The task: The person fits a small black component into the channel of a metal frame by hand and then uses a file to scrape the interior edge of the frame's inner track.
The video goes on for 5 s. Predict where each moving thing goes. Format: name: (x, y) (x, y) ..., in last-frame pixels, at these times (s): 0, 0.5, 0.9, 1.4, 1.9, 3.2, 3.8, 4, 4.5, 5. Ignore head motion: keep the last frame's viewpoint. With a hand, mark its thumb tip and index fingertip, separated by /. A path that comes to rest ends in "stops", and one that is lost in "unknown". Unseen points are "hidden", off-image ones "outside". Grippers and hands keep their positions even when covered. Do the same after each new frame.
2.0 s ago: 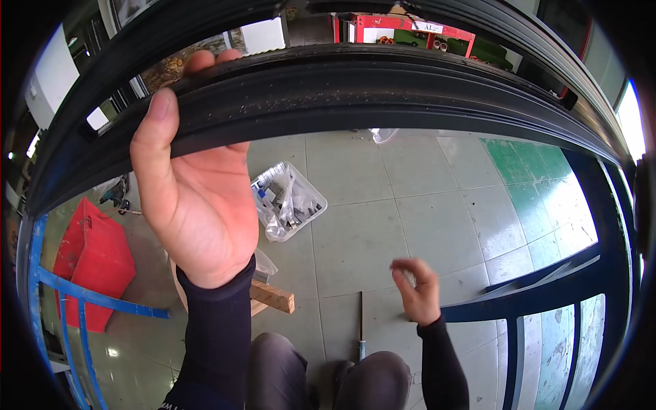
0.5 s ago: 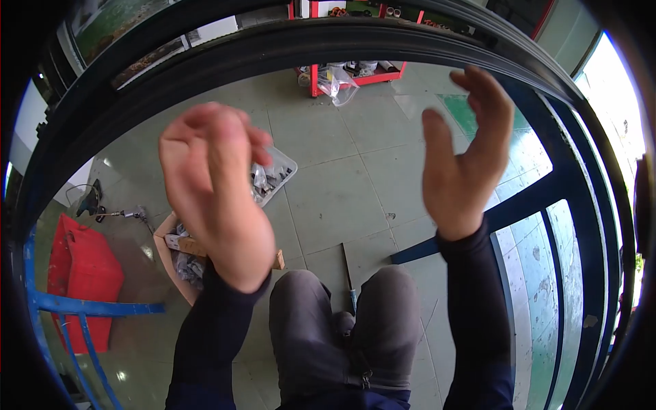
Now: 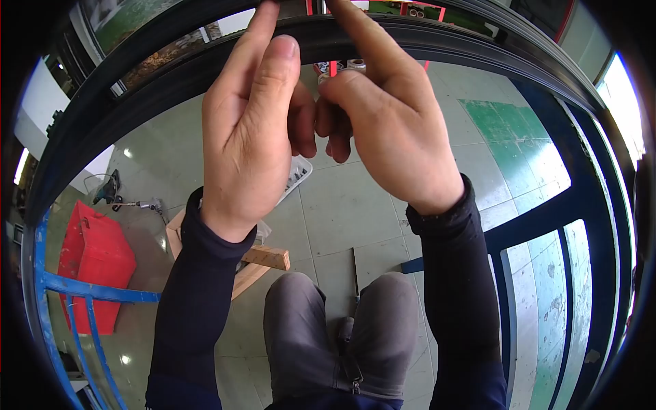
small black plastic block: hidden (49, 131) (49, 131) (49, 131) (49, 131) (277, 67) (288, 40) (279, 19) (271, 16) (267, 17)
left hand: (300, 22)/outside (299, 23)/(291, 1) (339, 86)/(297, 19) (318, 154)/(287, 44) (35, 151)/(33, 119) (239, 60)/outside outside outside/(272, 5) outside/(271, 6) outside/(270, 4)
right hand: (351, 87)/(350, 14) (334, 86)/(326, 20) (351, 91)/(345, 18) outside outside (287, 24)/(262, 48) (283, 18)/(266, 38) (271, 2)/(257, 14) (265, 1)/(254, 11) (262, 2)/(257, 17)

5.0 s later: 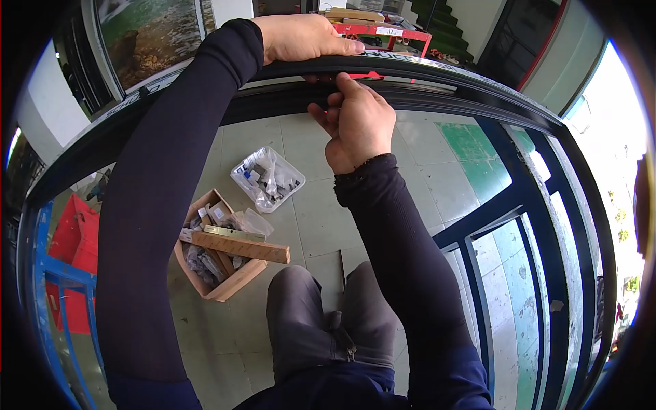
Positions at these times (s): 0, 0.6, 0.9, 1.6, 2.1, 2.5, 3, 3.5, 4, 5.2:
left hand: (370, 51)/(339, 72) (364, 49)/(344, 71) (351, 77)/(341, 73) (342, 83)/(346, 61) (313, 65)/(324, 43) (306, 62)/(318, 44) (352, 90)/(360, 64) (348, 90)/(348, 66) (347, 89)/(349, 68) (331, 71)/(348, 50)
right hand: (344, 76)/(339, 82) (355, 81)/(342, 82) (361, 97)/(337, 84) (364, 82)/(367, 55) (362, 93)/(368, 73) (354, 102)/(359, 84) (355, 100)/(360, 82) (355, 99)/(361, 82) (355, 101)/(363, 86) (367, 77)/(369, 58)

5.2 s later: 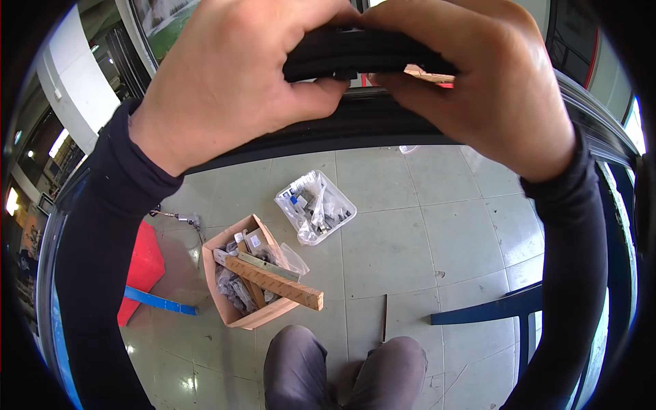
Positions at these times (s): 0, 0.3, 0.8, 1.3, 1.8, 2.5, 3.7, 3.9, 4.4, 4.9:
metal hand file with teal handle: (385, 323) (385, 323) (385, 323) (385, 322) (421, 308) (300, 305) (275, 224) (257, 212) (263, 195) (278, 188)
left hand: (324, 72)/(351, 24) (316, 75)/(350, 23) (305, 79)/(348, 28) (317, 89)/(334, 38) (328, 83)/(338, 45) (381, 42)/(373, 74) (355, 42)/(330, 80) (353, 41)/(327, 79) (379, 17)/(337, 80) (416, 24)/(362, 85)
right hand: (396, 74)/(391, 29) (388, 46)/(446, 60) (396, 47)/(415, 17) (384, 345)/(388, 338) (416, 345)/(420, 343) outside/(348, 381) (335, 329)/(379, 204) (327, 341)/(370, 202) (353, 348)/(390, 188) (369, 359)/(402, 188)

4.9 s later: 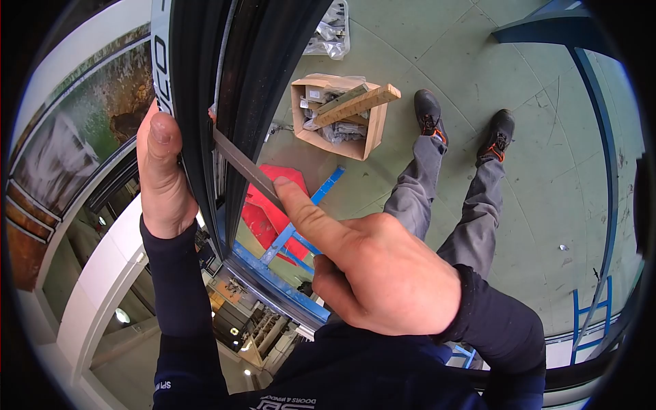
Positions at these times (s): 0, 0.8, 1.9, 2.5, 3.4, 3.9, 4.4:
metal hand file with teal handle: (269, 190) (260, 185) (244, 174) (236, 162) (339, 213) (368, 209) (301, 219)
left hand: (146, 129)/(201, 89) (121, 116)/(198, 90) (139, 115)/(198, 104) (130, 112)/(196, 89) (112, 127)/(192, 86) (116, 127)/(204, 117) (125, 136)/(198, 123)
right hand: (334, 266)/(294, 171) (324, 274)/(296, 195) (305, 259)/(284, 186) (294, 238)/(268, 167) (407, 275)/(386, 225) (416, 270)/(403, 222) (366, 279)/(342, 222)

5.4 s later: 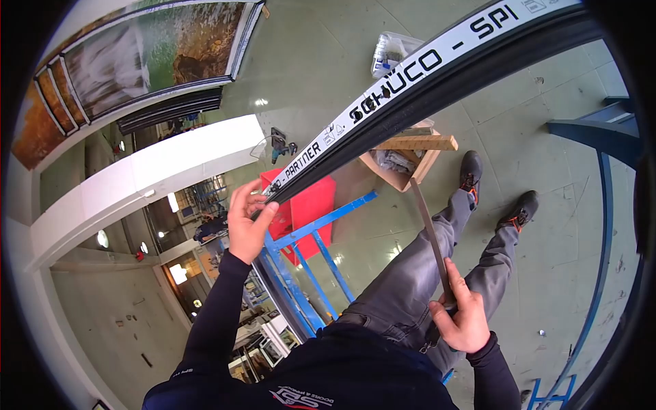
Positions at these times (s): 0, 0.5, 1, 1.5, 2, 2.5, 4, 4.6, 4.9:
metal hand file with teal handle: (435, 246) (432, 236) (501, 163) (466, 144) (464, 127) (473, 125) (466, 124) (468, 120) (472, 122)
small black plastic block: (266, 195) (296, 200) (436, 156) (429, 164) (448, 132) (446, 110) stops
left hand: (270, 202)/(258, 179) (303, 206)/(298, 194) (419, 168)/(415, 146) (405, 174)/(390, 150) (376, 150)/(373, 125) (382, 52)/(398, 70) (373, 49)/(405, 76) (380, 51)/(404, 76) (371, 51)/(399, 67)
right hand: (436, 307)/(449, 260) (428, 299)/(445, 257) (441, 207)/(460, 204) (420, 165)/(441, 169) (422, 135)/(446, 150) (429, 117)/(450, 126) (431, 114)/(451, 124) stops

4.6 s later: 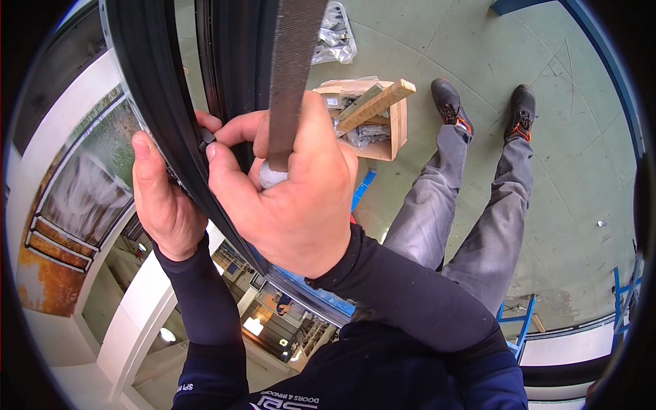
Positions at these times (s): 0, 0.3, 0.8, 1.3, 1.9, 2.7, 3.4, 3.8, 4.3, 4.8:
metal hand file with teal handle: (288, 97) (294, 95) (308, 97) (297, 92) (344, 96) (523, 192) (477, 94) (523, 115) (497, 120) (492, 115)
small black plastic block: (207, 138) (204, 138) (203, 138) (205, 134) (228, 125) (233, 109) stops
left hand: (128, 145)/(190, 119) (127, 151)/(177, 117) (125, 146)/(190, 115) (128, 141)/(188, 111) (123, 147)/(186, 112) (214, 161)/(128, 119) (163, 181)/(168, 155) (227, 188)/(199, 159) (227, 186)/(168, 171) (222, 174)/(191, 159)
right hand: (226, 150)/(258, 128) (224, 146)/(255, 126) (217, 154)/(253, 133) (223, 147)/(255, 122) (251, 153)/(277, 130) (512, 195)/(516, 199) (475, 103)/(475, 103) (509, 131)/(511, 120) (490, 139)/(494, 133) (486, 139)/(487, 128)

